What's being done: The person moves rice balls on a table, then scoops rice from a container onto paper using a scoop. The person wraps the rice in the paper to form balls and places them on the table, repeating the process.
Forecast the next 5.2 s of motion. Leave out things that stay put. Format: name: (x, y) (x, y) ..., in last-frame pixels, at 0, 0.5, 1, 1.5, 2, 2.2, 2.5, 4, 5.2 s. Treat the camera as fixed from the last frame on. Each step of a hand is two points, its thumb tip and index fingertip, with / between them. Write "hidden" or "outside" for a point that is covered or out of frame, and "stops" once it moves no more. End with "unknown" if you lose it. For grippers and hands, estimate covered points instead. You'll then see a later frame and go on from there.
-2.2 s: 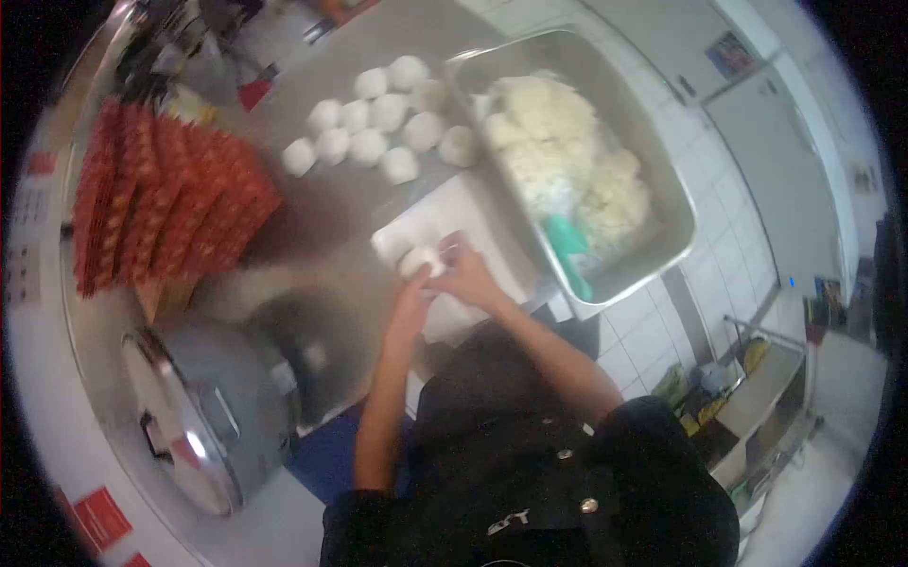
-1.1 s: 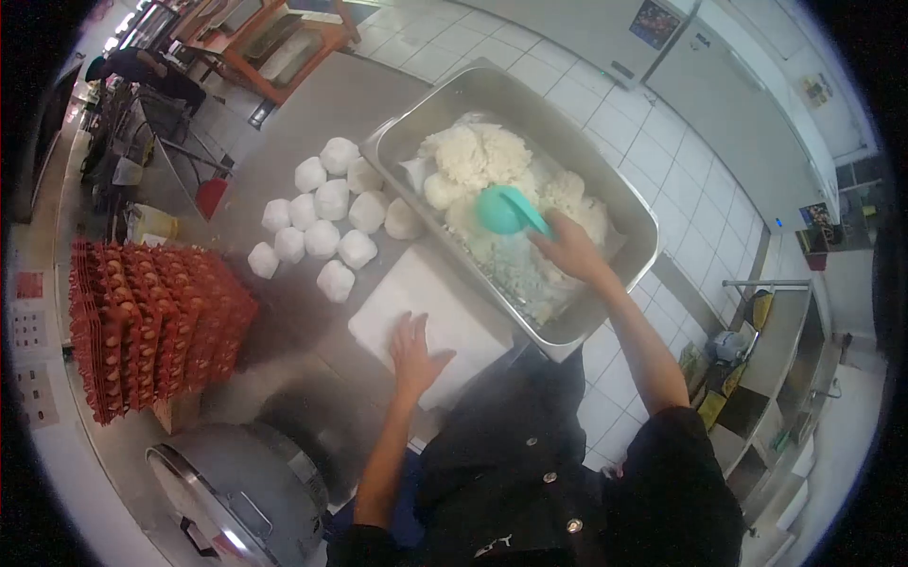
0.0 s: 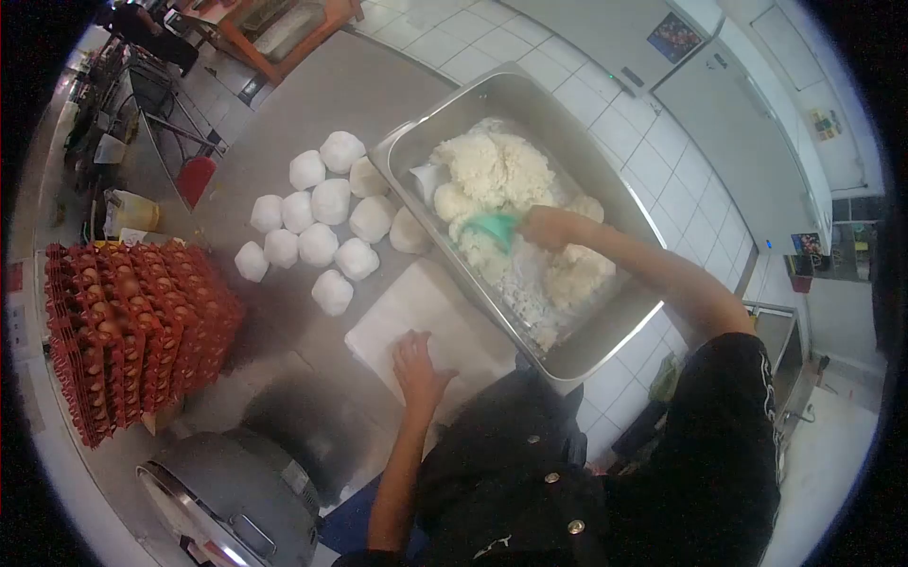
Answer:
green plastic scoop: (494, 227) (510, 247) (504, 269) (512, 261) (516, 262) (521, 265) (538, 257) (437, 342) (548, 301)
left hand: (453, 372)/(426, 334) (457, 373)/(430, 337) (457, 373)/(431, 336) (458, 374)/(431, 337) (458, 373)/(430, 337) (457, 374)/(428, 336) (456, 375)/(427, 338) (398, 389)/(388, 368) (441, 424)/(436, 414)
right hand: (511, 236)/(526, 238) (535, 245)/(539, 272) (529, 280)/(541, 281) (534, 272)/(539, 293) (532, 278)/(540, 284) (539, 277)/(543, 295) (563, 278)/(553, 302) (466, 375)/(462, 362) (588, 336)/(595, 316)

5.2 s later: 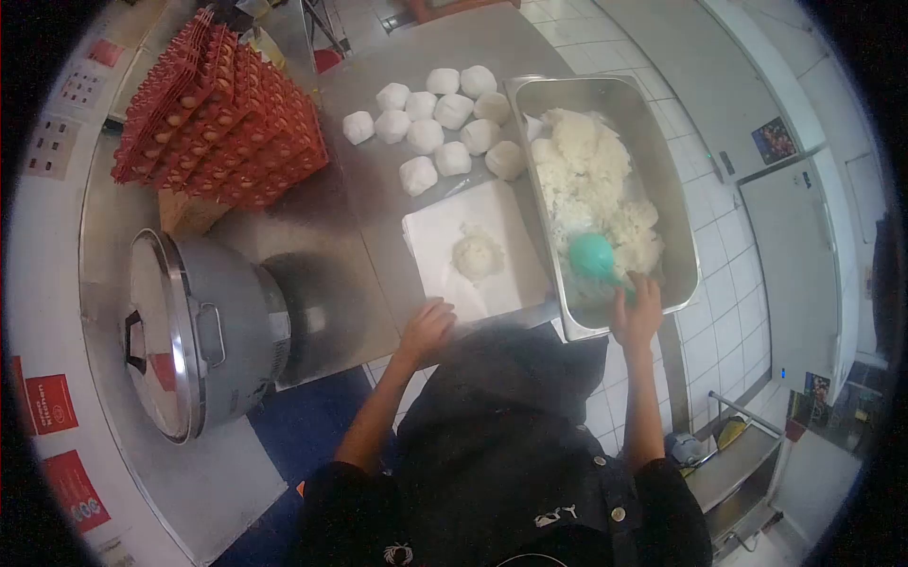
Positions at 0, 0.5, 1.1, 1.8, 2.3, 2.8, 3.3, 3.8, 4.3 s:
green plastic scoop: (594, 259) (621, 245) stops
left hand: (453, 329)/(453, 317) (444, 323)/(444, 322) (437, 311)/(436, 308) (439, 303)/(436, 296) (431, 266)/(429, 262) (487, 308)/(477, 271) (493, 314)/(473, 269) (494, 311)/(473, 270) (494, 315)/(474, 279)
right hand: (622, 287)/(633, 273) (645, 266)/(662, 247) (526, 308)/(519, 299) (515, 295)/(518, 287) (501, 249)/(505, 250) (504, 241)/(511, 244) (503, 234)/(510, 214) (474, 235)/(473, 224) (484, 279)/(469, 255)

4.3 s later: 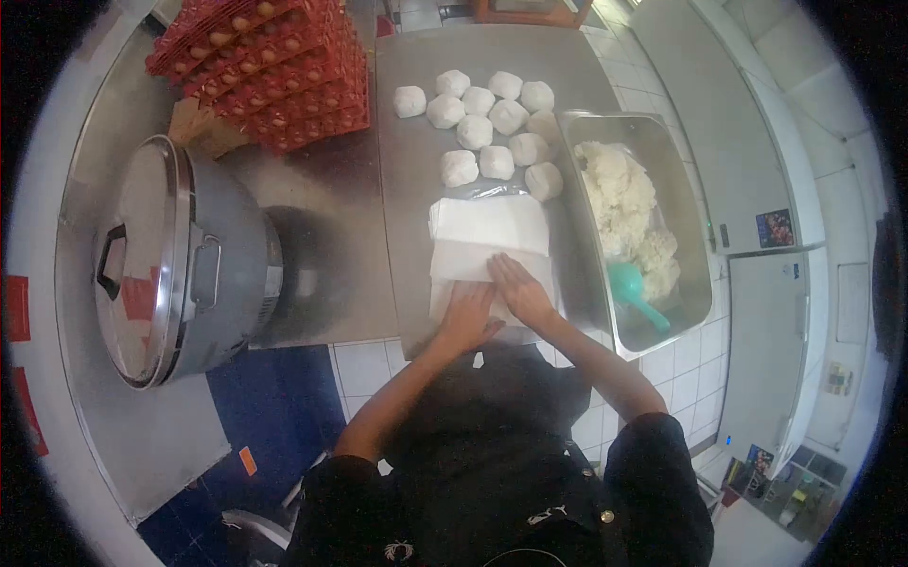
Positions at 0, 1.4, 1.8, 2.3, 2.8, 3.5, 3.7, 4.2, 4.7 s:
green plastic scoop: (629, 286) (629, 286) (629, 286) (629, 286) (629, 286) (629, 286) (629, 286) (638, 256) (640, 224)
white paper wrap for a rice ball: (482, 268) (492, 262) (488, 261) (478, 259) (494, 255) (501, 127) stops
left hand: (503, 323)/(492, 285) (470, 263)/(469, 258) (472, 258)/(466, 255) (488, 249)/(467, 248) (505, 255)/(495, 242) (514, 139)/(489, 111) (517, 217)/(518, 188) (508, 317)/(503, 281) (528, 308)/(508, 277)
right hand: (503, 287)/(495, 260) (522, 266)/(524, 262) (507, 266)/(515, 267) (486, 281)/(506, 257) (487, 274)/(498, 262) (484, 277)/(492, 262) (508, 276)/(508, 267) (661, 282)/(665, 272) (656, 249)/(668, 238)

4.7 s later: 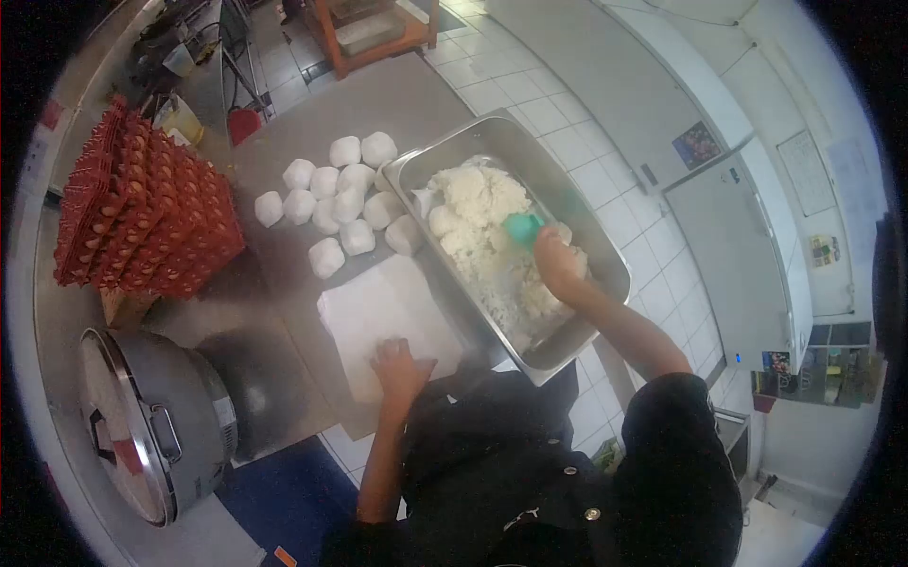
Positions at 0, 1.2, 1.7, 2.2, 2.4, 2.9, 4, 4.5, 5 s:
green plastic scoop: (524, 228) (512, 246) (512, 266) (503, 262) (493, 275) (506, 280) (404, 318) (395, 338) (382, 338)
left hand: (432, 363)/(403, 342) (429, 350)/(403, 339) (428, 351)/(404, 343) (427, 349)/(403, 341) (427, 349)/(403, 340) (429, 350)/(404, 341) (370, 369)/(350, 346) (359, 377)/(350, 352) (404, 301)/(397, 304)
right hand: (546, 248)/(555, 232) (544, 255)/(544, 233) (533, 285)/(542, 258) (529, 273)/(529, 258) (520, 285)/(519, 263) (514, 282)/(505, 277) (421, 333)/(423, 312) (408, 361)/(408, 352) (415, 359)/(421, 355)

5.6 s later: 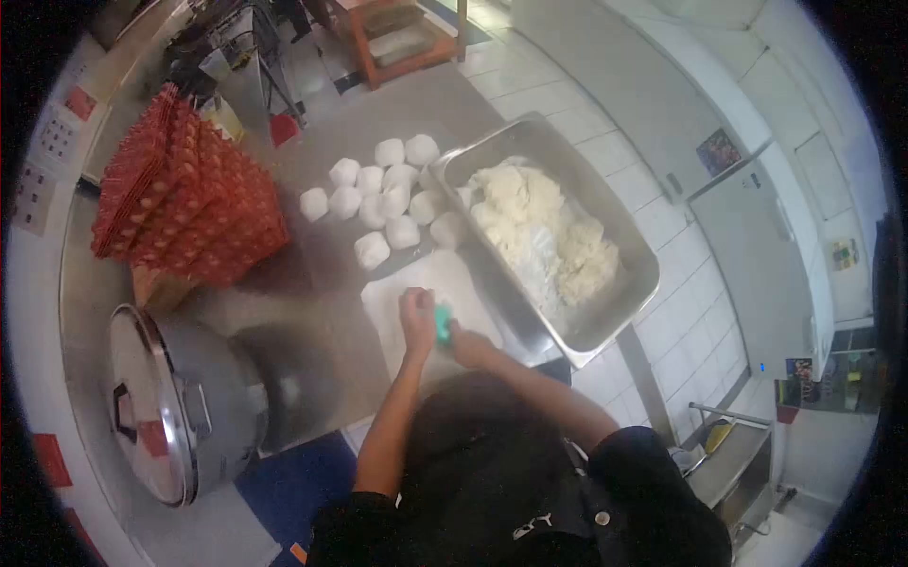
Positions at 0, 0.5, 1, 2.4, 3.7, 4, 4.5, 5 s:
green plastic scoop: (443, 323) (522, 244) (542, 287) stops
left hand: (430, 293)/(425, 296) (416, 392)/(410, 372) (412, 382)/(413, 377) (408, 365)/(404, 358) (449, 361)/(438, 337) (464, 362)/(433, 329) (479, 369)/(430, 329) (480, 368)/(445, 329)
right hand: (446, 343)/(453, 326) (540, 272)/(553, 266) (472, 368)/(466, 348) (452, 350)/(454, 338) (437, 323)/(442, 317) (437, 317)/(444, 312) (482, 316)/(491, 338) (442, 282)/(444, 262)

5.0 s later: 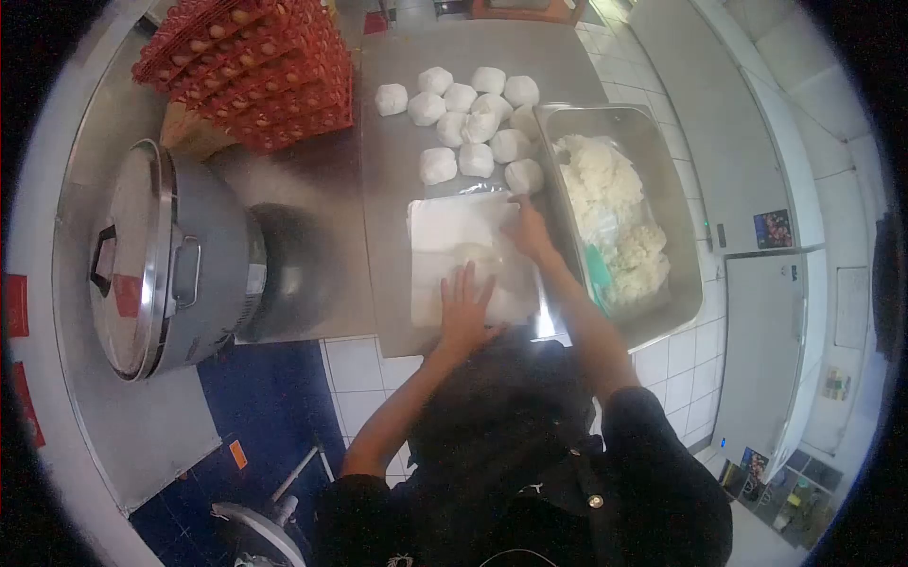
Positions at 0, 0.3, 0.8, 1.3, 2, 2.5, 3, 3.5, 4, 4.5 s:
left hand: (508, 326)/(489, 274) (511, 317)/(486, 269) (501, 320)/(479, 276) (513, 314)/(502, 272) (497, 321)/(485, 287) (451, 298)/(451, 270) (442, 265)/(446, 257) (446, 257)/(444, 252) (460, 259)/(449, 253) (473, 270)/(444, 254)
right hand: (502, 225)/(511, 206) (482, 232)/(478, 224) (471, 280)/(470, 251) (479, 243)/(469, 224) (479, 283)/(466, 251) (495, 297)/(497, 269) (507, 265)/(506, 255) (501, 251)/(505, 250) (478, 279)/(491, 260) (460, 301)/(478, 259)

